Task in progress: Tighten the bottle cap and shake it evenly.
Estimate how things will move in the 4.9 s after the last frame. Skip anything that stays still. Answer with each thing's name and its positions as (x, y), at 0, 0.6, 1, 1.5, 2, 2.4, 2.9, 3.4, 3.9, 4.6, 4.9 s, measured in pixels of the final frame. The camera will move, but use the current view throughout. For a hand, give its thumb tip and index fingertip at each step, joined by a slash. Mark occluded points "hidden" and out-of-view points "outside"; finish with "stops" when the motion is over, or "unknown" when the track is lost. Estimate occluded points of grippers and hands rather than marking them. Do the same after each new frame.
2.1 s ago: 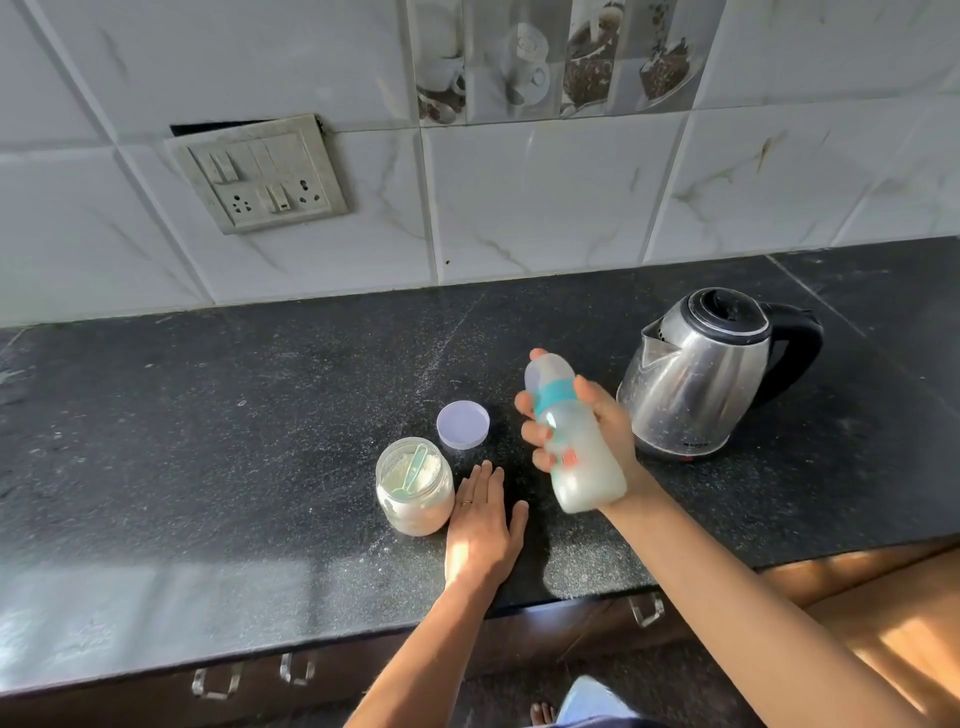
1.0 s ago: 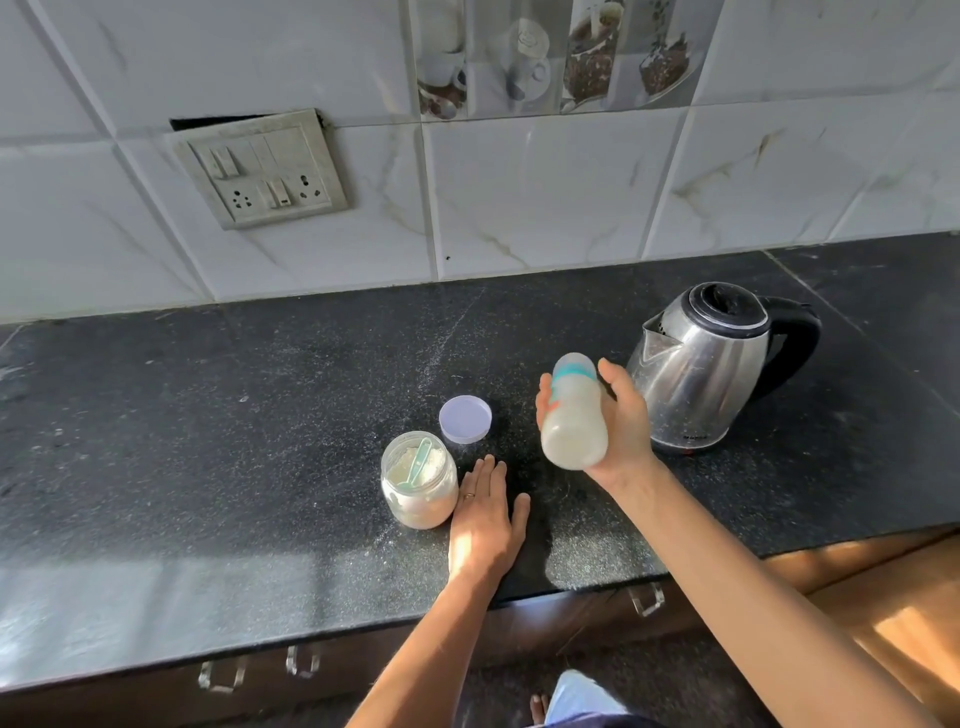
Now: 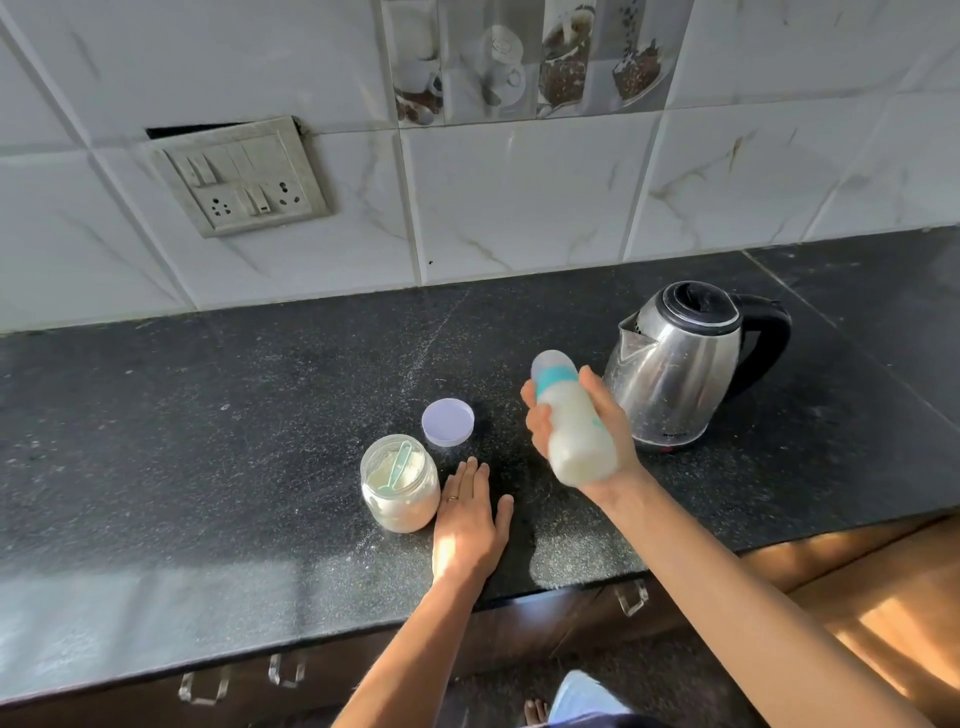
baby bottle with teal collar: (573, 420) (579, 422) (577, 408) (564, 403) (582, 397) (578, 414) (582, 428) (579, 431) (577, 415) (561, 416) (562, 427)
right hand: (569, 370)/(527, 365) (568, 369)/(530, 362) (569, 355)/(522, 354) (577, 353)/(527, 352) (578, 348)/(523, 360) (563, 357)/(517, 358) (565, 375)/(530, 385) (564, 378)/(522, 381) (567, 367)/(526, 369) (559, 370)/(516, 376) (543, 378)/(495, 370)

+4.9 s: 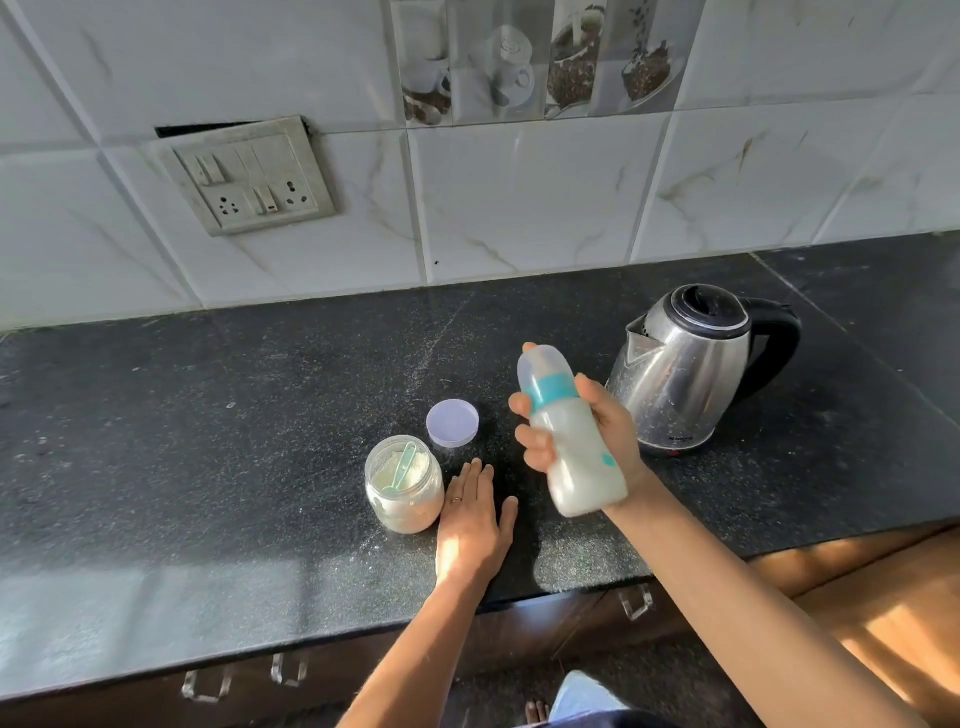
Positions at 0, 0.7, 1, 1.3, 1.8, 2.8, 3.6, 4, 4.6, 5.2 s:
baby bottle with teal collar: (570, 432) (578, 448) (563, 394) (563, 385) (583, 383) (569, 394) (543, 405) (582, 408) (588, 425) (605, 399)
right hand: (551, 383)/(503, 374) (557, 385)/(502, 359) (573, 345)/(532, 356) (576, 347)/(544, 351) (580, 326)/(554, 348) (583, 353)/(542, 340) (549, 374)/(526, 329) (578, 364)/(553, 351) (575, 372)/(543, 352) (614, 355)/(559, 338)

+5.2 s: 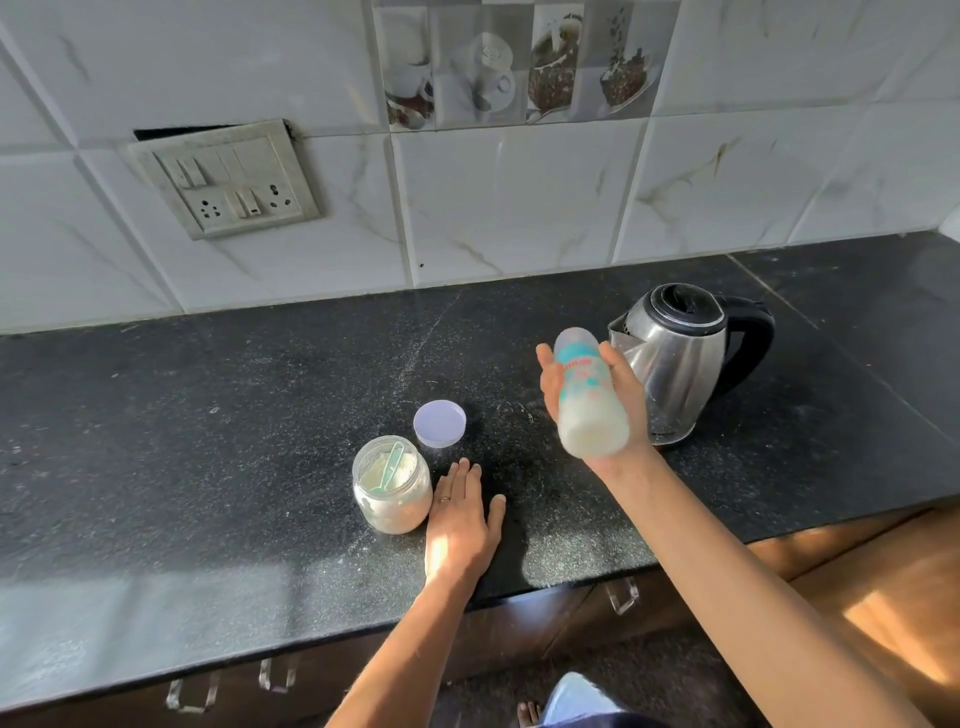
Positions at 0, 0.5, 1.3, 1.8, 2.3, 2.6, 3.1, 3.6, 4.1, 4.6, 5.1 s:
baby bottle with teal collar: (588, 395) (587, 403) (559, 415) (564, 409) (573, 392) (581, 393) (573, 411) (560, 420) (569, 385) (570, 403) (578, 398)
right hand: (596, 352)/(543, 337) (586, 343)/(551, 337) (560, 361)/(518, 357) (567, 358)/(519, 362) (574, 343)/(535, 351) (587, 343)/(545, 348) (575, 356)/(535, 362) (565, 364)/(522, 366) (589, 334)/(548, 340) (574, 351)/(545, 327) (580, 344)/(537, 332)

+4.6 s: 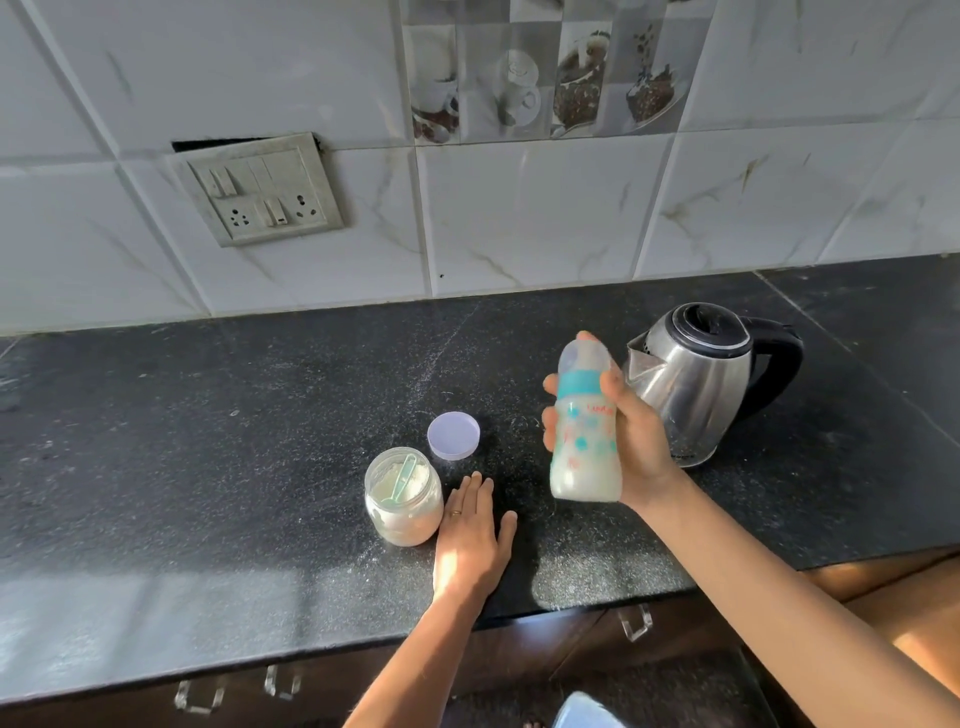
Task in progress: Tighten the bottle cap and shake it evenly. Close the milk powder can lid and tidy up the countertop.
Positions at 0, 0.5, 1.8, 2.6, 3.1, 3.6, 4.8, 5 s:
baby bottle with teal collar: (585, 423) (595, 419) (582, 413) (579, 397) (559, 417) (539, 427) (539, 441) (539, 441)
left hand: (508, 510)/(488, 485) (509, 508)/(489, 482) (509, 507)/(489, 478) (508, 507)/(487, 477) (509, 507)/(488, 479) (508, 506)/(487, 480) (450, 517)/(388, 483) (444, 507)/(358, 472)
right hand: (591, 371)/(562, 345) (597, 365)/(554, 350) (587, 364)/(541, 369) (575, 351)/(539, 363) (566, 367)/(536, 379) (535, 417)/(544, 370) (467, 428)/(458, 385) (448, 473)/(456, 401)

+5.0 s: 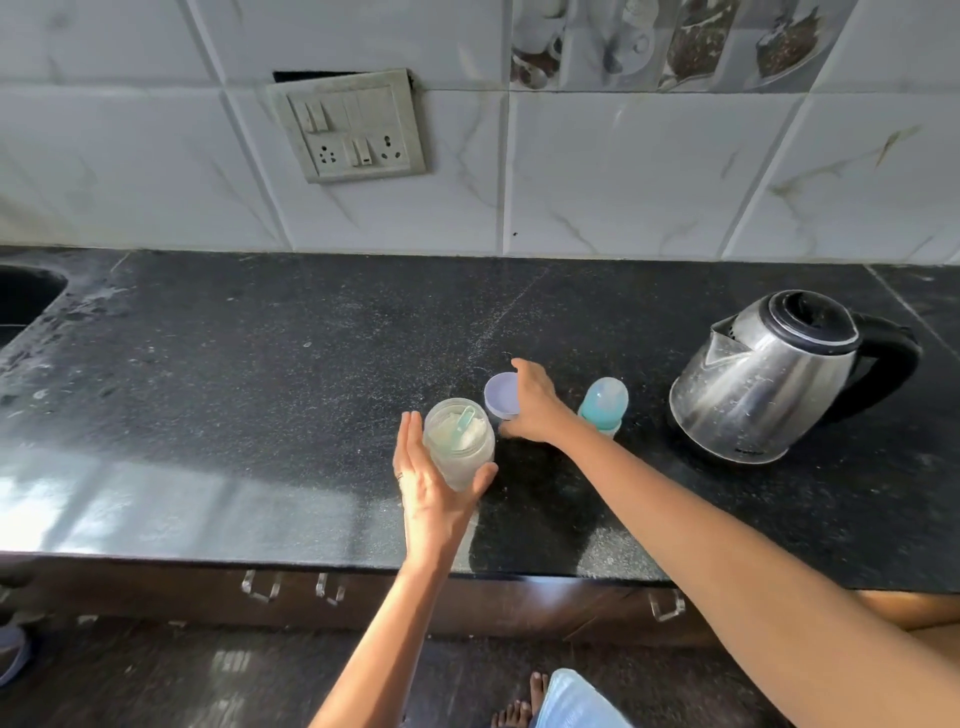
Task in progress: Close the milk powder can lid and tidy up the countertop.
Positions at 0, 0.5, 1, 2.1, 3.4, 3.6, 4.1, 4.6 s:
baby bottle with teal collar: (602, 410) (602, 410) (602, 410) (602, 410) (594, 410) (593, 398) (587, 384) (585, 384)
clear milk powder jar: (459, 444) (458, 443) (450, 453) (454, 452) (462, 412) (465, 394) (467, 379) (466, 379)
round lavender jar lid: (507, 395) (494, 405) (449, 429) (451, 424) (458, 386) (461, 368) (465, 353) (464, 353)
left hand: (495, 461)/(417, 415) (483, 456)/(440, 409) (483, 458)/(436, 413) (483, 461)/(439, 410) (479, 444)/(436, 393) (478, 427)/(443, 374) (476, 411)/(443, 359) (476, 412)/(444, 363)
right hand: (499, 430)/(516, 362) (515, 429)/(467, 364) (472, 463)/(416, 427) (452, 453)/(451, 402) (573, 444)/(597, 407) (575, 430)/(598, 394) (573, 417)/(594, 381) (572, 420)/(592, 385)

